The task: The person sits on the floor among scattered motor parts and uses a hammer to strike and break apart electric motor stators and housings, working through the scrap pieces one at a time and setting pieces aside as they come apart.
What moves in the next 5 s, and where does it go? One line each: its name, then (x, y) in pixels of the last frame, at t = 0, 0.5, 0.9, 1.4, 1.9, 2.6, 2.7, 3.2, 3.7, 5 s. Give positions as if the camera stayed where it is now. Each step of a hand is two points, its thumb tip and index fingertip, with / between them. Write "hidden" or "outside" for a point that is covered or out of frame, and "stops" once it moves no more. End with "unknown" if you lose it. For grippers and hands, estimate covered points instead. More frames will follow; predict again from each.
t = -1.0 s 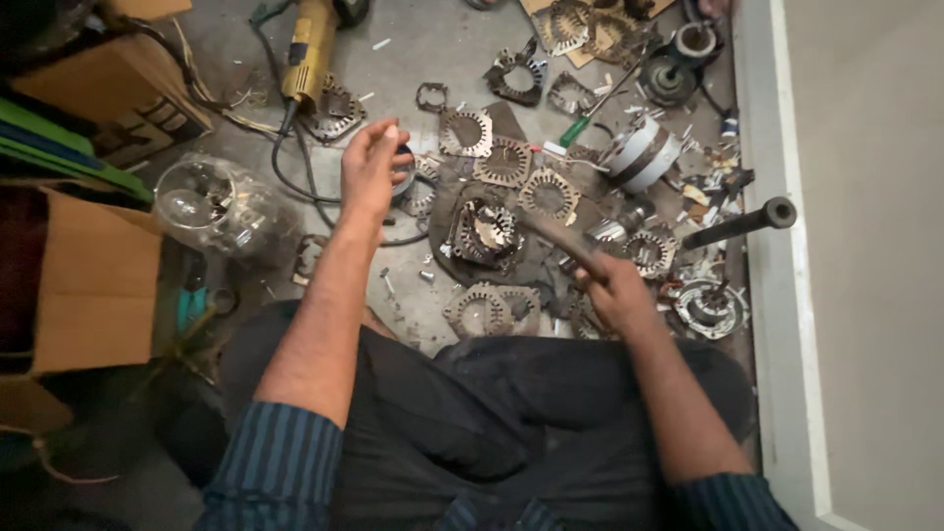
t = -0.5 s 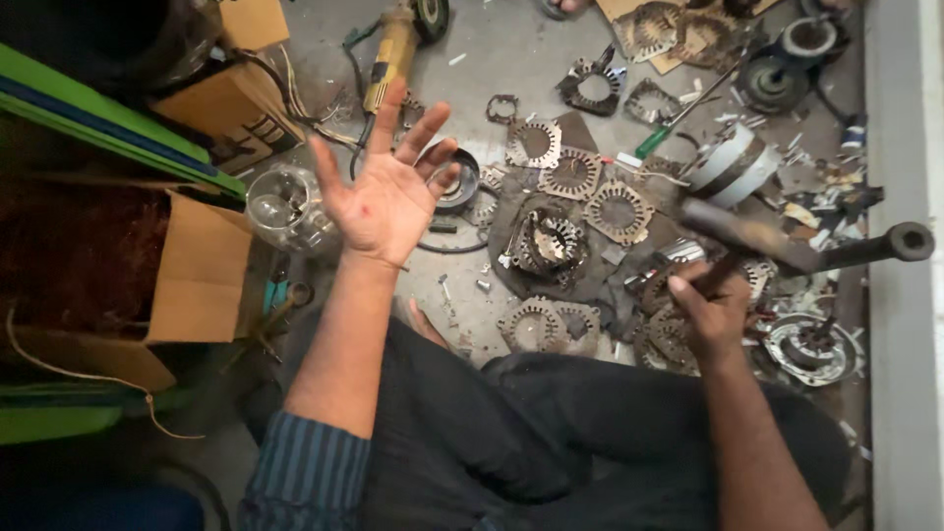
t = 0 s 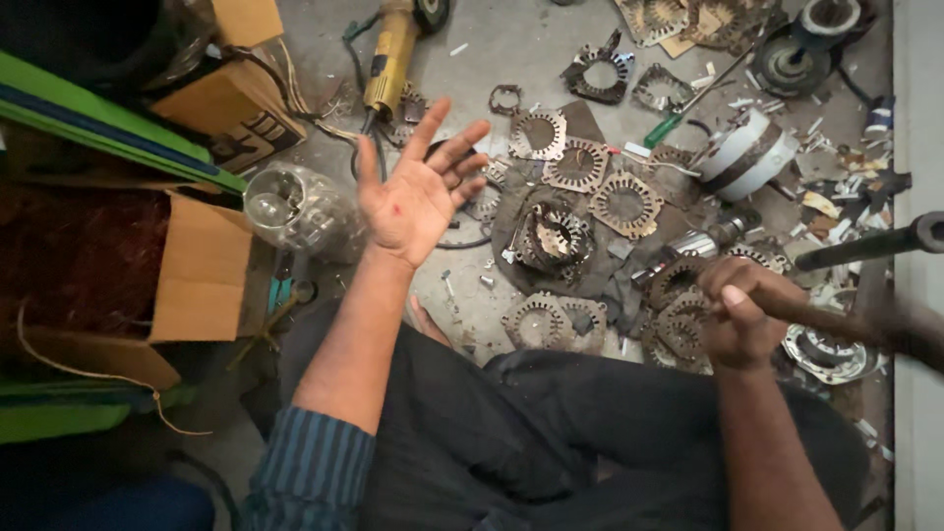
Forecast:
wooden-handled hammer: (838, 324) (794, 333) (604, 241) (692, 293) (615, 238) (649, 237) (743, 291) (702, 200) (867, 385) (667, 226)
left hand: (353, 139)/(446, 102) (399, 138)/(474, 121) (404, 138)/(474, 123) (424, 140)/(483, 134) (478, 166)/(492, 165) (470, 155)/(482, 156) (473, 158)/(484, 158) stops
right hand: (734, 295)/(731, 309) (663, 285)/(659, 302) (642, 286)/(655, 285) (650, 283)/(658, 276) (640, 279)/(655, 276) (642, 276)/(654, 279) (648, 272)/(660, 280) (686, 253)/(694, 258) (780, 304)/(774, 304) (679, 275)/(692, 276)

